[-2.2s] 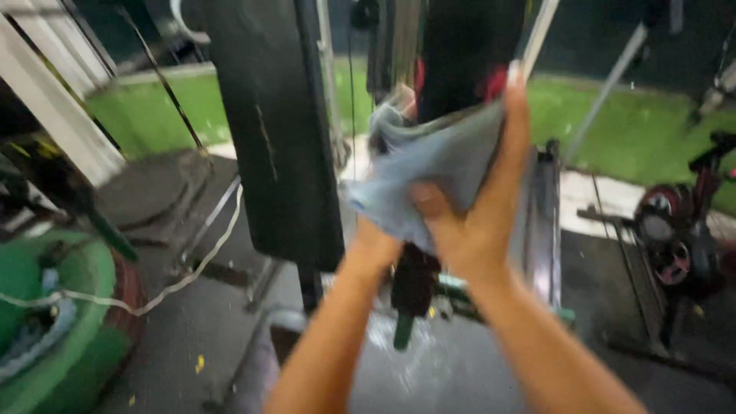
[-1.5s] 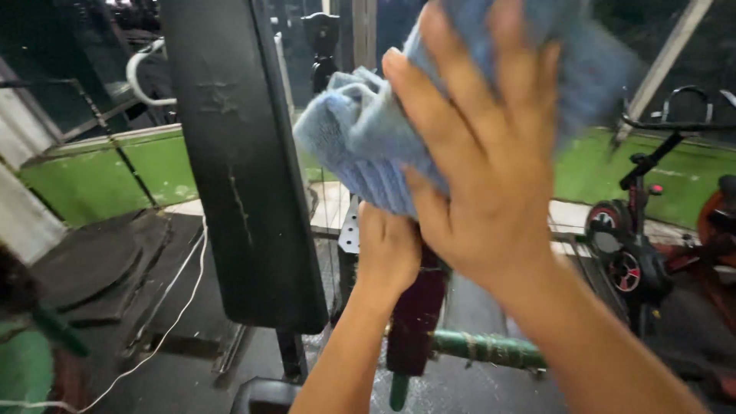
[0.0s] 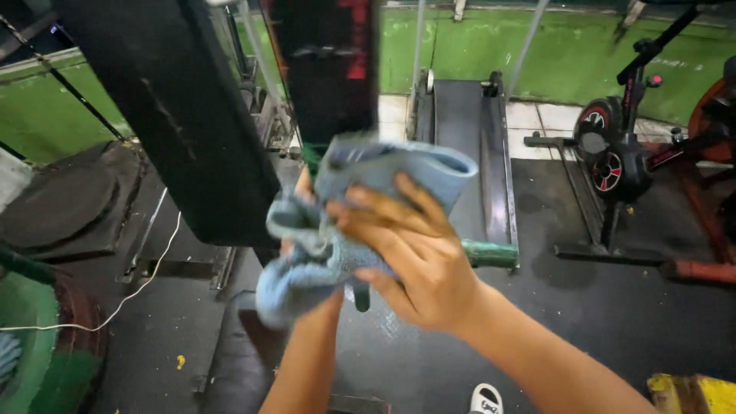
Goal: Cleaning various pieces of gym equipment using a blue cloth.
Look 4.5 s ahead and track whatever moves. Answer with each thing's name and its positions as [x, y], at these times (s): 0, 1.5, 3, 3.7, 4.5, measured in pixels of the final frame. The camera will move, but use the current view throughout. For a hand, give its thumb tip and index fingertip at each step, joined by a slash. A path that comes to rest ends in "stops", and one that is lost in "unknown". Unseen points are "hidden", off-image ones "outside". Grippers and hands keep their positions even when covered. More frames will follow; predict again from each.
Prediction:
blue cloth: [351, 219] [534, 150] [372, 35] [304, 43] [304, 39]
left hand: [343, 208]/[314, 164] [495, 145]/[487, 139] [317, 40]/[308, 38] [309, 33]/[287, 22] [305, 42]/[290, 36]
right hand: [361, 267]/[344, 222] [539, 107]/[513, 114] [366, 9]/[354, 12] [309, 76]/[316, 47] [314, 62]/[316, 35]

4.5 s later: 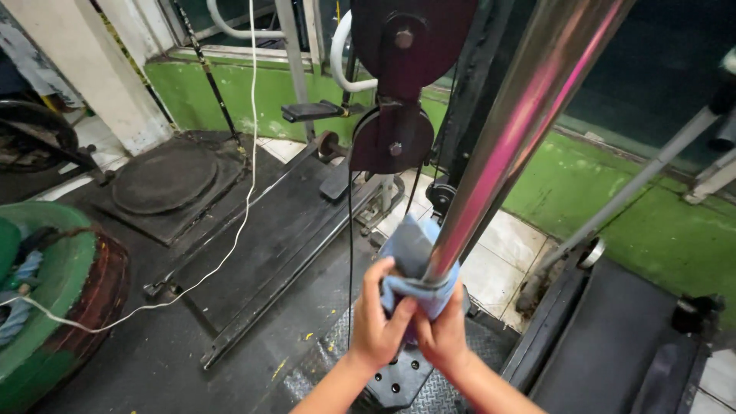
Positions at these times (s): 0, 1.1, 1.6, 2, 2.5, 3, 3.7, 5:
blue cloth: [419, 270] [425, 267] outside outside [504, 170] [410, 302] [439, 239] [459, 382]
left hand: [410, 300]/[391, 266] [407, 288]/[400, 278] outside outside [458, 229]/[430, 184] [404, 339]/[389, 307] [399, 288]/[396, 262] outside
right hand: [420, 301]/[448, 264] [420, 302]/[455, 265] [496, 98]/[628, 14] [496, 92]/[632, 23] [456, 234]/[568, 199] [401, 342]/[443, 312] [419, 296]/[489, 269] [529, 379]/[467, 373]

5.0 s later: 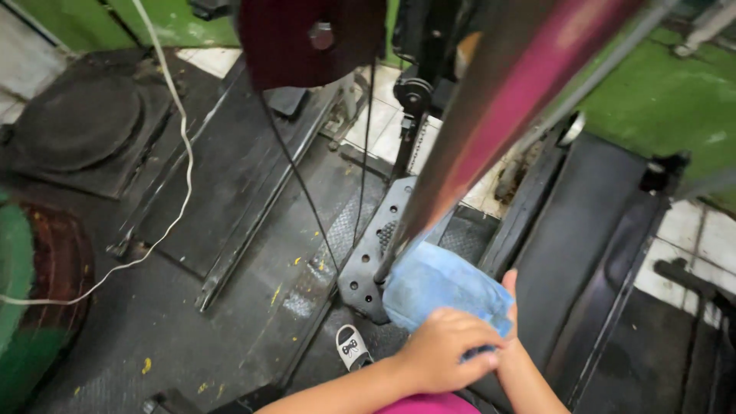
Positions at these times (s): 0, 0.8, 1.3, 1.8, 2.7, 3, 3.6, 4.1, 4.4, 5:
blue cloth: [446, 290] [509, 284] [542, 214] [475, 140] outside hidden hidden outside [437, 131] [401, 204]
left hand: [493, 367]/[496, 342] [471, 266]/[461, 252] [480, 236]/[452, 216] [526, 194]/[503, 163] outside unknown
right hand: [515, 272]/[453, 275] [603, 237]/[518, 238] [577, 183]/[557, 181] [547, 138]/[498, 126] [424, 47]/outside outside unknown

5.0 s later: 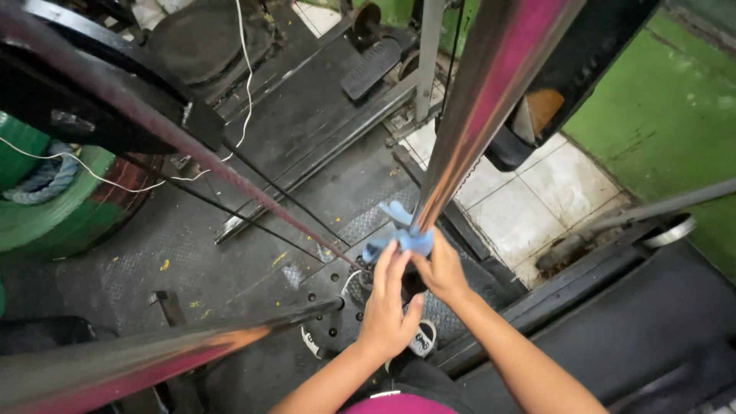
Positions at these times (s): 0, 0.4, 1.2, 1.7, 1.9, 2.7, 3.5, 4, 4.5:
blue cloth: [399, 237] [400, 248] [568, 357] outside outside outside outside outside outside
left hand: [421, 295]/[408, 250] [427, 305]/[405, 256] [469, 374]/[468, 328] [495, 402]/[498, 394] [475, 394]/[474, 382] outside outside outside outside
right hand: [411, 253]/[424, 222] [415, 259]/[424, 233] [571, 371]/[544, 336] outside outside outside outside outside outside

